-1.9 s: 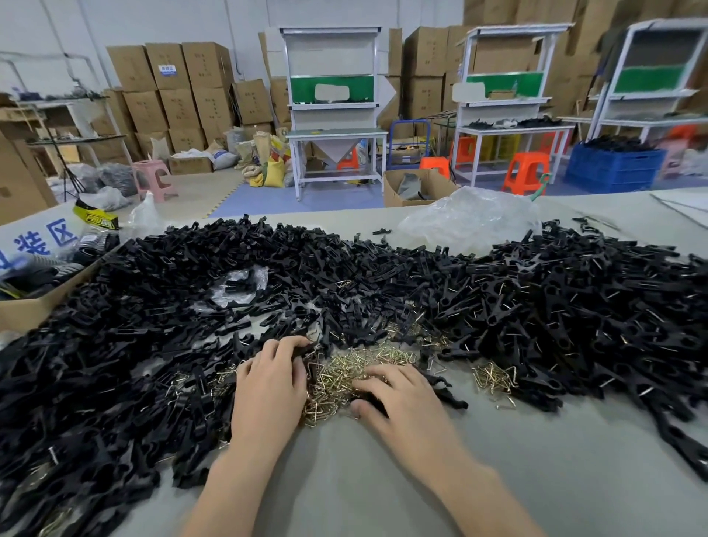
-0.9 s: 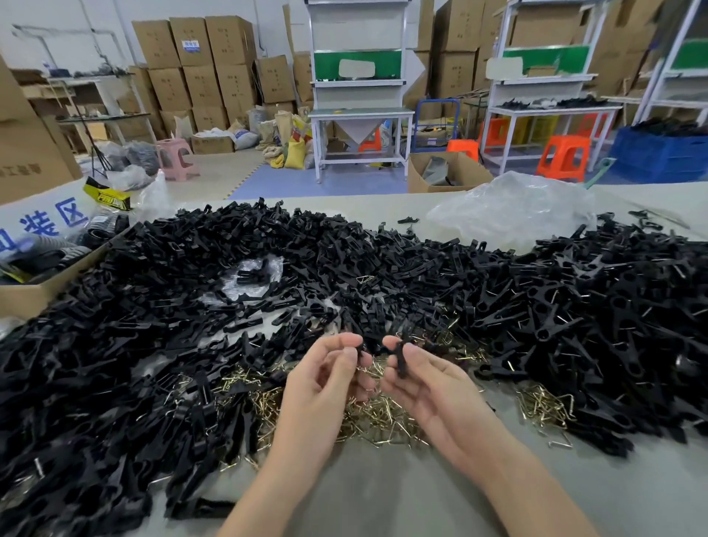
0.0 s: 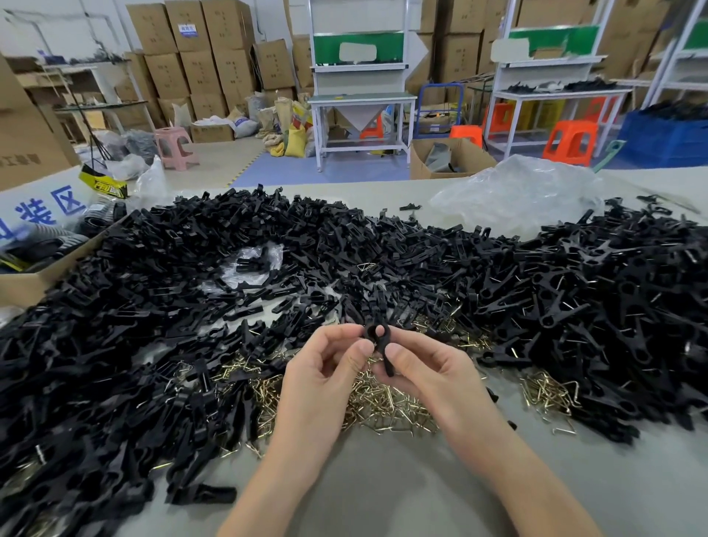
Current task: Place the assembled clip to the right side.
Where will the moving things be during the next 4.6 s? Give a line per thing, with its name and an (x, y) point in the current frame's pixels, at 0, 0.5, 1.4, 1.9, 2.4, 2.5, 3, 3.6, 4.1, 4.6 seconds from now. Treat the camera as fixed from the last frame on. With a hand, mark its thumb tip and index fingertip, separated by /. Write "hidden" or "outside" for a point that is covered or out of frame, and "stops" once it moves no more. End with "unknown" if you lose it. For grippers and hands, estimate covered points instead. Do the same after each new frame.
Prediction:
black plastic clip half: (370, 335) (374, 351) (313, 323) (346, 327) (351, 327) (349, 327) (348, 327) (338, 323) (325, 320) (334, 321)
black plastic clip half: (385, 350) (388, 353) (327, 337) (351, 339) (353, 339) (352, 340) (352, 339) (344, 334) (331, 331) (339, 332)
brass wire spring: hidden hidden hidden hidden hidden hidden hidden hidden (360, 365) (377, 346)
left hand: (368, 346)/(369, 332) (371, 350)/(374, 337) (318, 324)/(313, 311) (340, 334)/(338, 317) (342, 337)/(339, 316) (340, 337)/(337, 315) (340, 333)/(338, 318) (331, 327)/(325, 313) (318, 322)/(310, 309) (322, 326)/(317, 312)
right hand: (391, 349)/(375, 327) (390, 352)/(375, 334) (373, 394)/(363, 395) (392, 368)/(379, 353) (402, 362)/(387, 320) (401, 361)/(390, 326) (386, 384)/(389, 389) (412, 355)/(392, 337) (350, 360)/(346, 356) (387, 346)/(369, 335)

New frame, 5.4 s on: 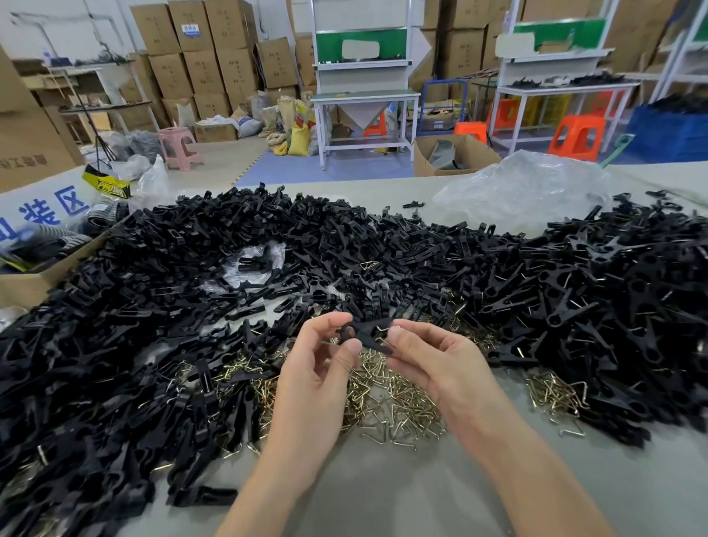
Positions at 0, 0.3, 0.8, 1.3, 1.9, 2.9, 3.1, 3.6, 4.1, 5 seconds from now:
black plastic clip half: (367, 327) (366, 325) (367, 328) (366, 326) (366, 325) (370, 322) (372, 325) (407, 348) (411, 344) (536, 207)
black plastic clip half: (368, 341) (367, 340) (367, 343) (365, 341) (364, 341) (369, 340) (372, 342) (404, 377) (405, 376) (550, 213)
brass wire spring: (382, 339) (380, 336) (380, 338) (383, 338) (381, 339) (383, 335) (382, 336) hidden hidden (542, 214)
left hand: (354, 342)/(355, 319) (351, 341)/(353, 320) (352, 343)/(357, 317) (350, 341)/(355, 316) (351, 342)/(355, 316) (354, 345)/(360, 319) (357, 348)/(361, 320) (391, 361)/(396, 340) (352, 356)/(352, 301) (347, 354)/(356, 323)
right hand: (388, 333)/(385, 327) (391, 336)/(379, 330) (386, 332)/(377, 334) (391, 328)/(375, 336) (389, 328)/(366, 337) (392, 322)/(369, 330) (387, 326)/(364, 333) (373, 352)/(344, 316) (373, 340)/(367, 334) (615, 171)/(524, 210)

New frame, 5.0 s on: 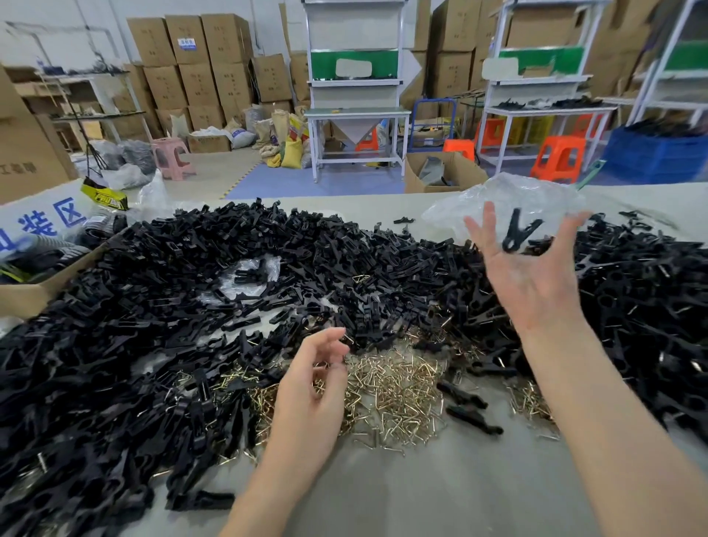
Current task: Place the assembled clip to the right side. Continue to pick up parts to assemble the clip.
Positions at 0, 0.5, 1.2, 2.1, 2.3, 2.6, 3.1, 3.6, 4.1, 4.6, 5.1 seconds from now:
black plastic clip half: hidden hidden (340, 344) (369, 348) (361, 345) (349, 342) (348, 341) (343, 346) (364, 334) (380, 336) (371, 327)
black plastic clip half: hidden hidden hidden (383, 338) (380, 342) (400, 338) (401, 342) (394, 350) (388, 348) (395, 338) (379, 337)
left hand: (340, 364)/(349, 334) (323, 351)/(321, 327) (337, 348)/(333, 329) (376, 359)/(380, 330) (365, 351)/(370, 329) (355, 345)/(359, 325) (366, 342)/(365, 326) (369, 340)/(365, 342) (365, 348)/(367, 323) (376, 355)/(380, 341) (362, 345)/(360, 317)
right hand: (580, 199)/(503, 229) (392, 350)/(377, 336) (384, 358)/(375, 328) (391, 348)/(377, 333) (394, 345)/(388, 323) (410, 337)/(409, 316) (408, 337)/(405, 306) (404, 343)/(399, 304) (397, 343)/(402, 301) (391, 345)/(394, 305) (401, 332)/(400, 311)

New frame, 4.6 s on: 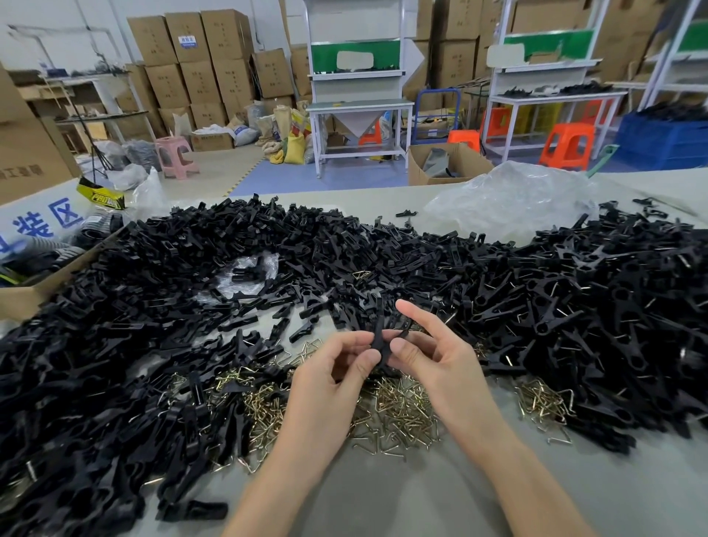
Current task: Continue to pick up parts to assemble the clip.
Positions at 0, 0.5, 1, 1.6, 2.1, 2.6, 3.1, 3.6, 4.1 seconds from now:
black plastic clip half: (378, 335) (368, 327) (356, 318) (357, 319) (374, 328) (382, 338) stops
black plastic clip half: (395, 338) (377, 337) (365, 330) (365, 332) (374, 343) (382, 354) stops
brass wire spring: hidden hidden (385, 375) (386, 357) (401, 334) (399, 343) stops
left hand: (375, 356)/(379, 341) (359, 346)/(357, 316) (346, 341)/(347, 311) (345, 341)/(346, 310) (354, 347)/(363, 318) (363, 355)/(372, 325) (361, 356)/(371, 325) (360, 355)/(372, 327) (364, 356)/(377, 329)
right hand: (391, 344)/(393, 303) (401, 331)/(399, 309) (384, 374)/(380, 383) (392, 355)/(382, 354) (408, 338)/(396, 330) (409, 345)/(394, 333) (408, 339)/(402, 308) (407, 339)/(399, 310) (406, 346)/(393, 317)

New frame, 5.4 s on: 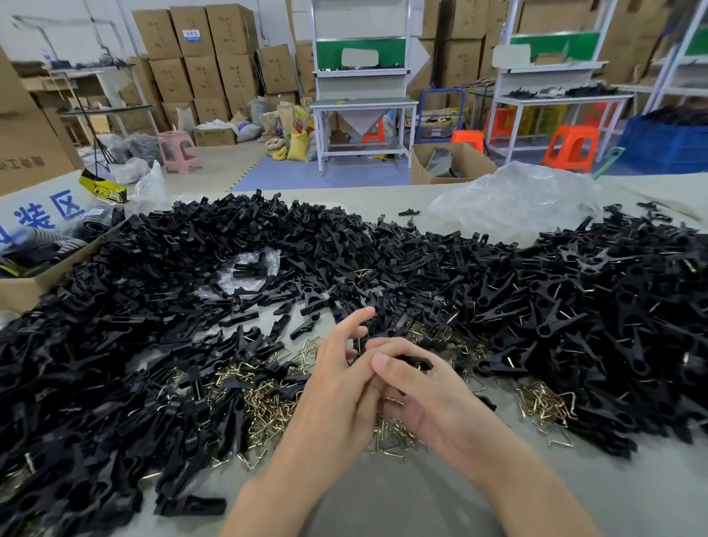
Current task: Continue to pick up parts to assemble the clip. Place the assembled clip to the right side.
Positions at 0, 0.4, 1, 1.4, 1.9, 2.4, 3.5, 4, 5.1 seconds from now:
black plastic clip half: (412, 361) (410, 361) (414, 356) (453, 348) (410, 337) hidden hidden hidden hidden
black plastic clip half: hidden hidden hidden hidden hidden (354, 345) (376, 349) (381, 330) (389, 343)
black plastic clip half: hidden hidden hidden hidden hidden hidden (396, 337) (414, 345) (419, 333)
left hand: (382, 369)/(407, 341) (382, 385)/(391, 319) (380, 377)/(392, 328) (388, 352)/(371, 326) (377, 359)/(389, 316) (359, 354)/(365, 332) (392, 354)/(403, 329) (377, 339)/(383, 313) (396, 347)/(406, 328)
right hand: (370, 358)/(352, 343) (371, 360)/(362, 352) (379, 349)/(372, 354) (419, 338)/(414, 325) (399, 333)/(389, 334) (498, 259)/(458, 263) (397, 350)/(391, 331) (423, 332)/(413, 321) (413, 344)/(405, 318)

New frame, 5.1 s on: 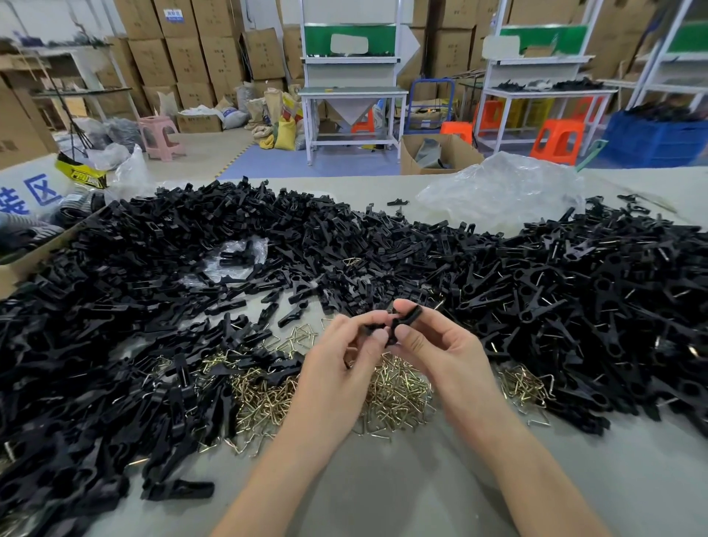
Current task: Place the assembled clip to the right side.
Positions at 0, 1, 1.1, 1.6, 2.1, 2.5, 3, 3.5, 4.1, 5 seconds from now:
black plastic clip half: (376, 329) (375, 322) (385, 318) (371, 308) (349, 307) (354, 304) (358, 307) (384, 321) (382, 324) (427, 343)
black plastic clip half: (406, 319) (390, 329) (393, 328) (379, 317) (358, 318) (362, 316) (365, 318) (381, 337) (381, 340) (419, 363)
brass wire spring: hidden hidden hidden hidden (378, 382) (383, 355) (388, 342) (409, 326) (403, 330) hidden
left hand: (383, 332)/(393, 314) (374, 329)/(374, 325) (378, 332)/(384, 321) (361, 331)/(364, 295) (349, 324)/(344, 290) (344, 324)/(345, 291) (345, 326)/(348, 291) (358, 336)/(382, 307) (360, 339)/(386, 310) (397, 363)/(429, 329)
right hand: (399, 329)/(393, 304) (383, 343)/(379, 317) (384, 343)/(384, 320) (385, 338)/(391, 319) (371, 376)/(374, 376) (387, 345)/(380, 344) (392, 347)/(381, 338) (417, 327)/(419, 306) (408, 339)/(408, 313) (402, 340)/(369, 310)

